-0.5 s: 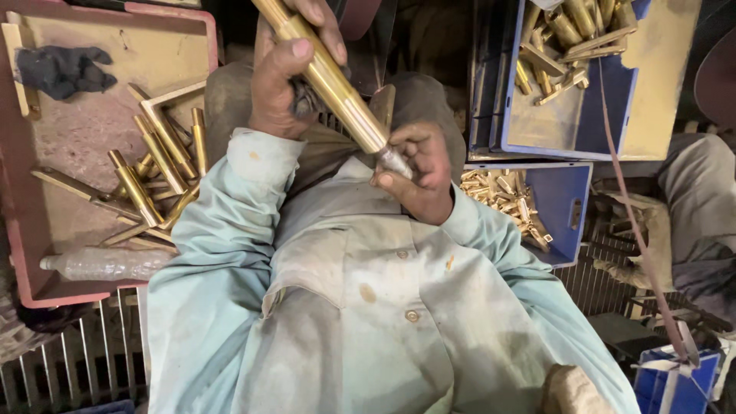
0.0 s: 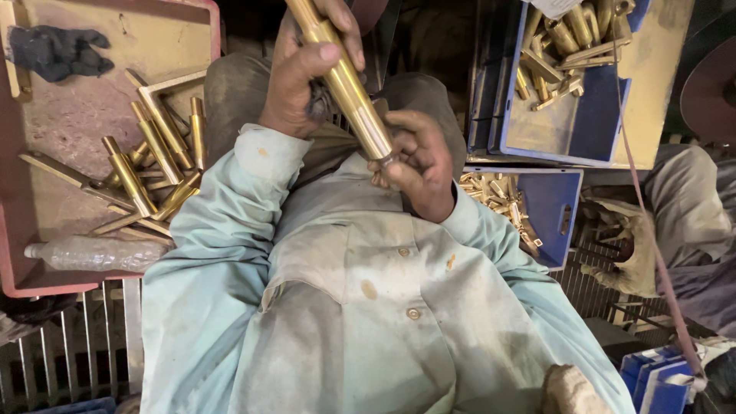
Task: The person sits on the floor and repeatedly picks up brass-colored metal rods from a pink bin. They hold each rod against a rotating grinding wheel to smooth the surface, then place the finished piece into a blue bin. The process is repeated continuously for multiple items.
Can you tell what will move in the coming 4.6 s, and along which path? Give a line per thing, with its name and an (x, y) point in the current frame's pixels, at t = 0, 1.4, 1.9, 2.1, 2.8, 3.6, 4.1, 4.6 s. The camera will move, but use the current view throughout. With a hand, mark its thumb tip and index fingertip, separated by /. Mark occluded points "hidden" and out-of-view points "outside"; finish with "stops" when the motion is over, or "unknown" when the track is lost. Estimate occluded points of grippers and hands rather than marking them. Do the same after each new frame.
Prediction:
polished brass rod: (340, 76) (228, 81) hidden hidden hidden hidden hidden hidden
grey metal holder tool: (389, 166) (389, 107) (376, 141) (390, 144) hidden hidden hidden hidden
dull brass rod: hidden hidden hidden hidden hidden hidden (566, 140) (575, 90)
small dark rag: (319, 103) hidden hidden (151, 76) (231, 85) (232, 93) (219, 63) (180, 68)
left hand: (334, 50)/(343, 25) (284, 88)/(276, 69) (207, 100)/(188, 82) (191, 84)/(167, 61) (244, 89)/(238, 68) (247, 92)/(238, 75) (232, 61)/(227, 49) (196, 69)/(179, 60)
right hand: (394, 167)/(395, 119) (389, 124)/(375, 127) (364, 147)/(367, 142) (383, 154)/(384, 141) (511, 90)/(516, 87) (520, 76)/(523, 71) (563, 143)/(553, 151) (543, 136)/(532, 138)

